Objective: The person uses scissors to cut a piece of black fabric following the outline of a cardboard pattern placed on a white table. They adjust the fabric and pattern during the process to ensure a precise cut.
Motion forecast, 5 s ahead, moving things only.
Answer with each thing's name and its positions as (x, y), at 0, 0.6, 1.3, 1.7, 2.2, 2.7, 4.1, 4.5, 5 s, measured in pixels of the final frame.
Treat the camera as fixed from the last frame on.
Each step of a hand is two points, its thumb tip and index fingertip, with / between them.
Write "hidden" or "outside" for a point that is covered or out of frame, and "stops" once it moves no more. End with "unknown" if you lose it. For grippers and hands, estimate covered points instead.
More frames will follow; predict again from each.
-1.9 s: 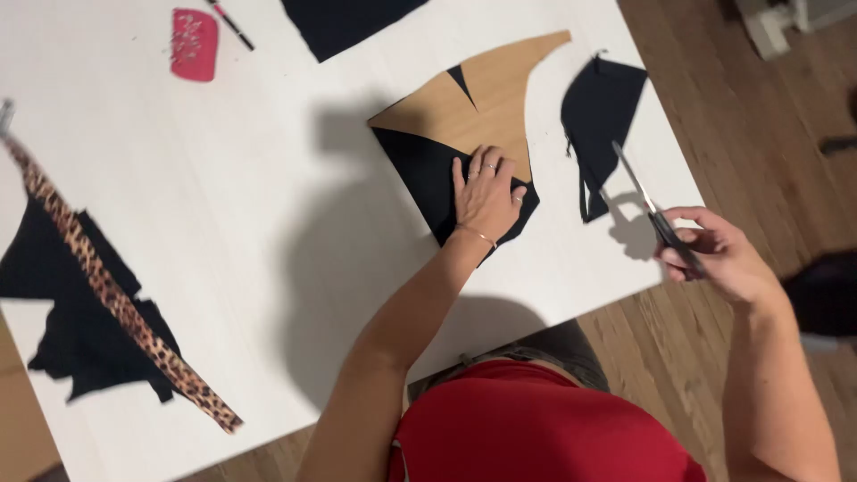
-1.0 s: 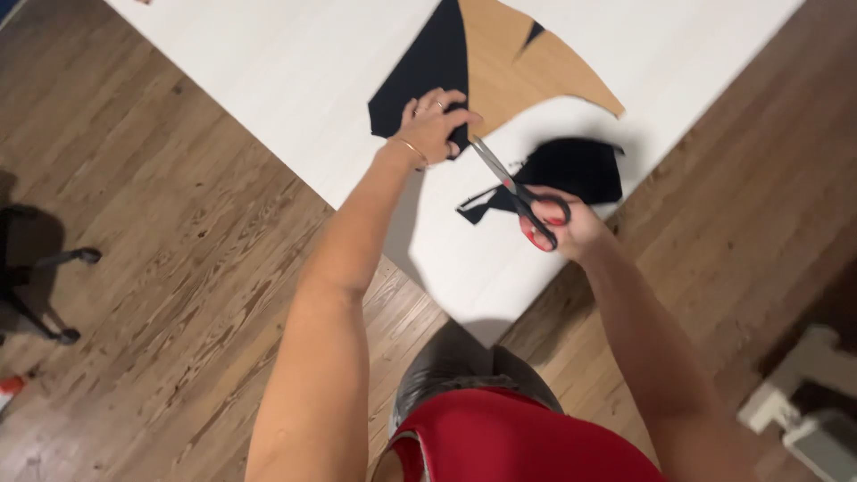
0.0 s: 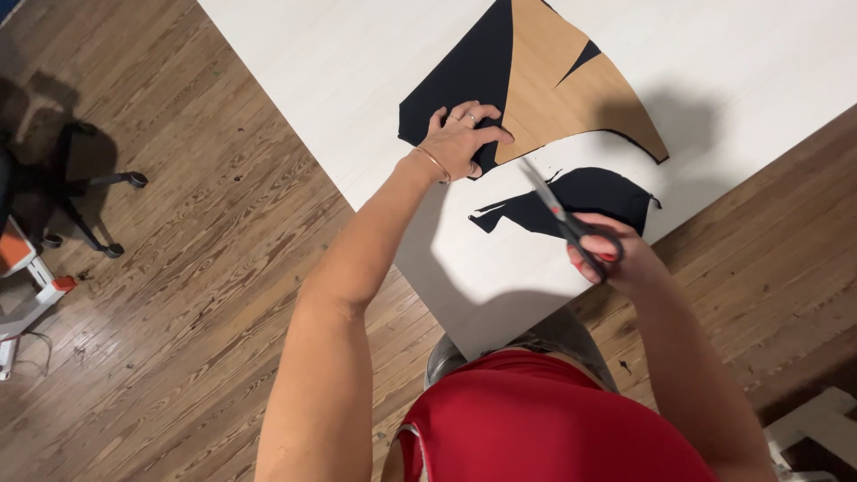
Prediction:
scissors with black and red handles: (565, 221) (558, 209) (661, 170) (563, 85) (548, 95) (578, 95) (549, 216) (544, 218) (539, 208)
brown cardboard pattern: (556, 94) (563, 95) (565, 92) (547, 100) (553, 77) (547, 89) (560, 99) stops
black fabric piece with angular edges: (465, 78) (470, 78) (470, 83) (464, 100) (461, 110) (468, 101) stops
left hand: (475, 174)/(505, 144) (479, 160)/(508, 141) (505, 161)/(518, 121) (480, 183)/(486, 172) (480, 187)/(507, 165) (478, 176)/(491, 165) (481, 179)/(507, 157) stops
right hand: (579, 242)/(568, 217) (568, 234)/(562, 208) (653, 212)/(666, 169) (592, 117)/(581, 70) (578, 126)/(565, 81) (573, 141)/(583, 89) (578, 225)/(554, 218) (560, 242)/(549, 218) (554, 239)/(546, 212)

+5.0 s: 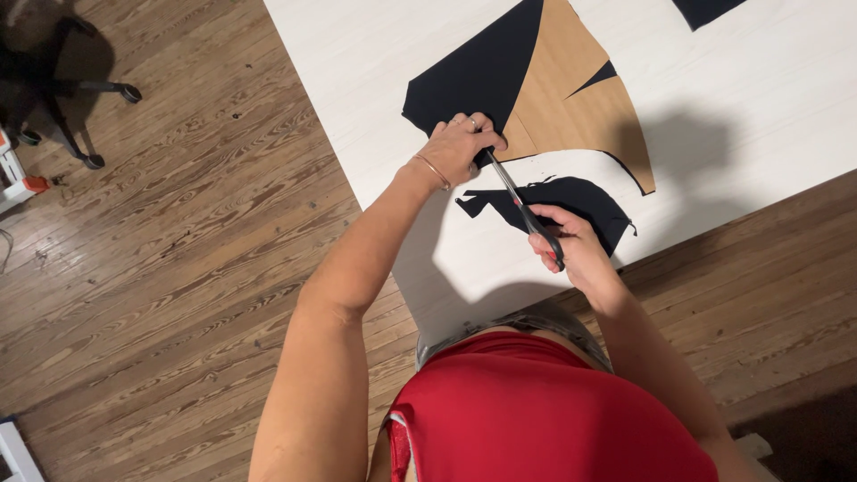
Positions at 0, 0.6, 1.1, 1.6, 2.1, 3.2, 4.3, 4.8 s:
scissors with black and red handles: (522, 208) (515, 199) (508, 189) (505, 185) (533, 231) (663, 249) (815, 25) (856, 11)
brown cardboard pattern: (565, 104) (565, 101) (564, 103) (563, 103) (565, 106) (565, 100) (586, 64) (548, 55)
black fabric piece with angular edges: (475, 80) (476, 75) (477, 74) (477, 72) (477, 71) (474, 70) (470, 67) outside
left hand: (471, 170)/(501, 152) (471, 170)/(499, 150) (469, 169)/(498, 150) (470, 170)/(496, 148) (468, 166)/(495, 151) (475, 155)/(499, 149) (582, 69)/(529, 57) (570, 37)/outside
right hand: (529, 239)/(528, 212) (522, 232)/(523, 205) (511, 218)/(513, 195) (508, 215)/(512, 192) (543, 269)/(538, 234) (667, 293)/(671, 249) (824, 74)/(826, 26) (851, 62)/(855, 13)

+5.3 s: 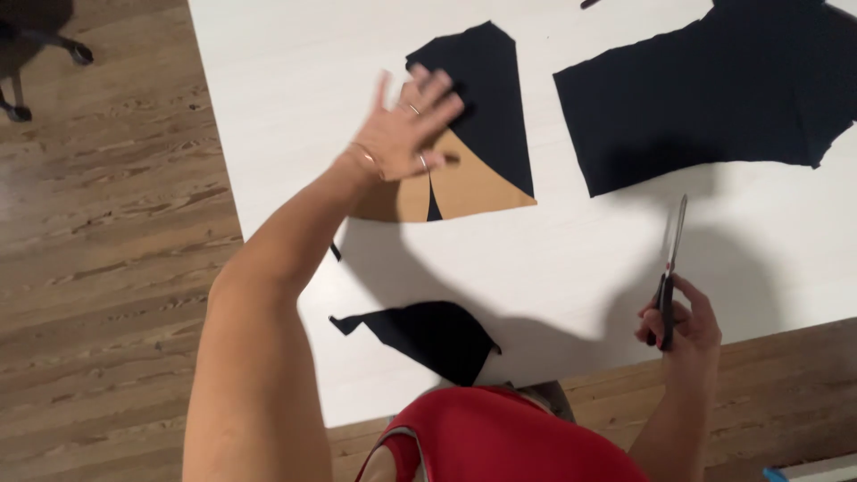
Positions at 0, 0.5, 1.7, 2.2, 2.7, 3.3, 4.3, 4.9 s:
scissors with black and red handles: (668, 276) (491, 199) (527, 142) (584, 170) (584, 170) (584, 170) (584, 170) (590, 176)
brown cardboard pattern: (435, 177) (403, 177) (414, 168) (424, 167) (423, 169) (400, 174) (421, 169) (425, 165)
left hand: (451, 159)/(460, 99) (366, 290)/(335, 255) (410, 248)/(402, 206) (422, 225)/(421, 187) (421, 226)/(421, 189) (421, 226)/(421, 188) (452, 219)/(443, 190) (520, 201)/(483, 185)
right hand: (654, 321)/(668, 279) (495, 244)/(489, 204) (512, 180)/(538, 136) (557, 205)/(535, 190) (534, 204)/(530, 194) (405, 163)/(396, 132) unknown

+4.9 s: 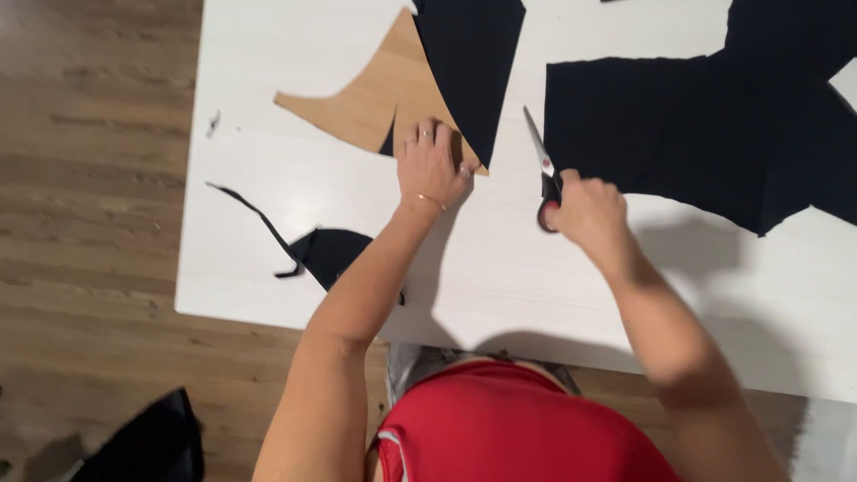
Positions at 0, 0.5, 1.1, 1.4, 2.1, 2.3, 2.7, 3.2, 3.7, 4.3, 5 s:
scissors with black and red handles: (548, 167) (542, 211) (540, 211) (541, 212) (525, 209) (509, 201) (506, 204) (498, 197) (499, 199) (494, 191) (492, 184)
left hand: (474, 167)/(445, 139) (462, 163)/(448, 143) (450, 172)/(446, 161) (467, 181)/(473, 180) (476, 173)/(479, 183) stops
right hand: (548, 212)/(562, 184) (564, 238)/(547, 210) (561, 240)/(544, 210) (566, 242)/(547, 213) (545, 234)/(528, 208) (524, 227)/(513, 200) (516, 232)/(510, 204) (507, 220)/(502, 196) (505, 227)/(502, 200) (499, 213)/(497, 190) (495, 209)/(493, 185)

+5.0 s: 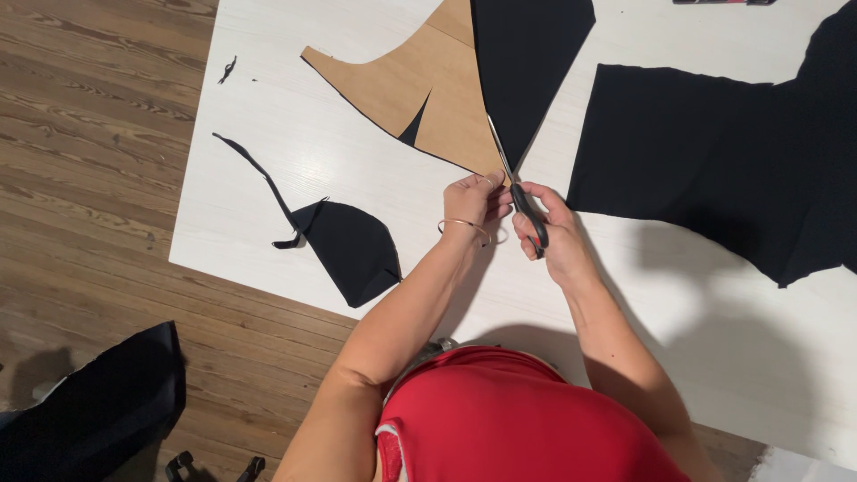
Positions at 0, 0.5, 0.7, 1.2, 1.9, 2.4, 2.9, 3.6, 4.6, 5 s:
scissors with black and red handles: (516, 187) (513, 185) (514, 187) (513, 186) (530, 210) (560, 239) (555, 239) (559, 240) (576, 179) (576, 179)
left hand: (502, 175)/(500, 186) (500, 177)/(499, 188) (500, 176)/(500, 187) (464, 169)/(456, 176) (463, 178)/(469, 123) (473, 176)/(472, 125) (458, 175)/(461, 127) (449, 172)/(463, 136) (334, 103)/(339, 70) (327, 104)/(331, 69)
right hand: (515, 216)/(517, 189) (515, 210)/(515, 187) (513, 214)/(515, 188) (516, 216)/(518, 188) (542, 245)/(536, 214) (573, 275)/(563, 240) (569, 272)/(559, 238) (570, 274)/(562, 241) (504, 199)/(515, 183) (495, 186)/(506, 182)

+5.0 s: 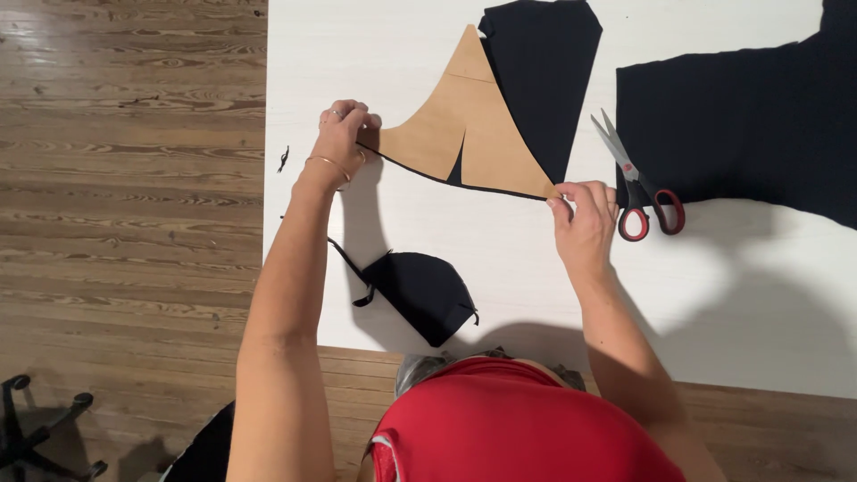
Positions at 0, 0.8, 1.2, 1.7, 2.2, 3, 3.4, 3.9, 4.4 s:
scissors with black and red handles: (631, 174) (631, 174) (631, 174) (631, 174) (636, 172) (588, 219) (561, 202) (549, 188) (547, 180)
brown cardboard pattern: (462, 123) (463, 131) (463, 132) (453, 128) (467, 117) (454, 123) (452, 119) (451, 119) (445, 119)
left hand: (370, 160)/(369, 130) (369, 161)/(369, 134) (368, 163)/(368, 134) (518, 172)/(511, 141) (535, 184)/(513, 138) (501, 168)/(495, 145) (504, 170)/(496, 140) (504, 171)/(491, 119) (502, 176)/(480, 94)
right hand: (549, 199)/(559, 193) (550, 203)/(558, 199) (546, 205)/(553, 201) (546, 203)/(552, 200) (635, 221)/(650, 191) (602, 249)/(590, 219) (572, 241)/(567, 203) (560, 229)/(554, 189) (562, 221)/(553, 181)

